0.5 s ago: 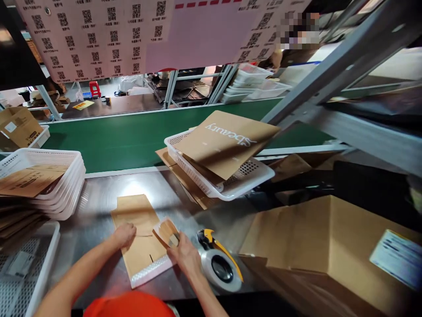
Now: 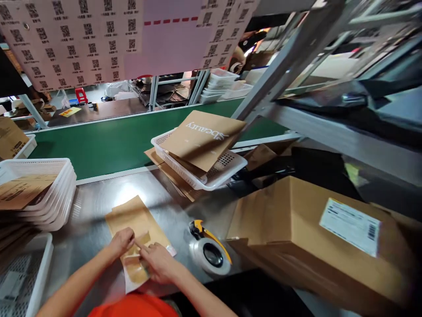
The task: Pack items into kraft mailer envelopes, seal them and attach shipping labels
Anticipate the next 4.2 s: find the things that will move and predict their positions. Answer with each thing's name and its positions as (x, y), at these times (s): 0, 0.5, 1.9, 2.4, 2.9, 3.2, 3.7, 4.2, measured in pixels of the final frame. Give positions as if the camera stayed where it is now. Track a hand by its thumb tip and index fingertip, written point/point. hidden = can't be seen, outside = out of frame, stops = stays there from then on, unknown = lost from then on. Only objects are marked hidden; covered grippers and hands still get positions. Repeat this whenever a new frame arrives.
small kraft envelope: (131, 234) (132, 239) (134, 238) (124, 253) (110, 276) (100, 278) (119, 283) (144, 271)
left hand: (132, 239)/(132, 241) (126, 238)/(127, 243) (152, 272)/(150, 268) unknown
right hand: (151, 276)/(139, 257) (145, 298)/(140, 256) unknown

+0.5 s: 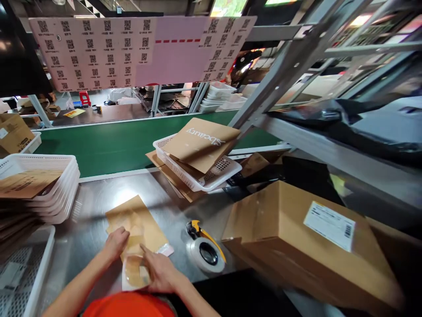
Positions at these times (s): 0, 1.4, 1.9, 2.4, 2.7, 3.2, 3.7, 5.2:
small kraft envelope: (132, 236) (133, 235) (124, 249) (111, 267) (104, 267) (122, 271) (145, 264) hidden
left hand: (126, 235)/(127, 240) (150, 268)/(148, 265) unknown

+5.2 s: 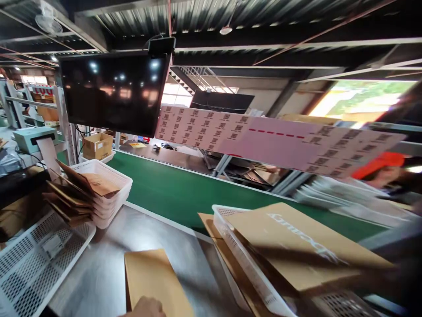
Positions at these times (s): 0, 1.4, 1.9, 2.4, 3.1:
large kraft bubble mailer: hidden (166, 306) (166, 306) (160, 312) (143, 302)

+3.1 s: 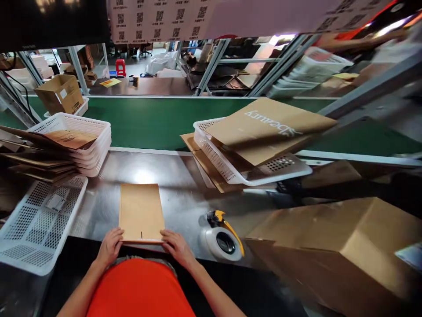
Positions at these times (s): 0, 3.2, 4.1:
printed shipping label: hidden (126, 228) (131, 238)
right hand: (165, 243)/(161, 241) (125, 218)/(125, 220) (133, 228)/(129, 229)

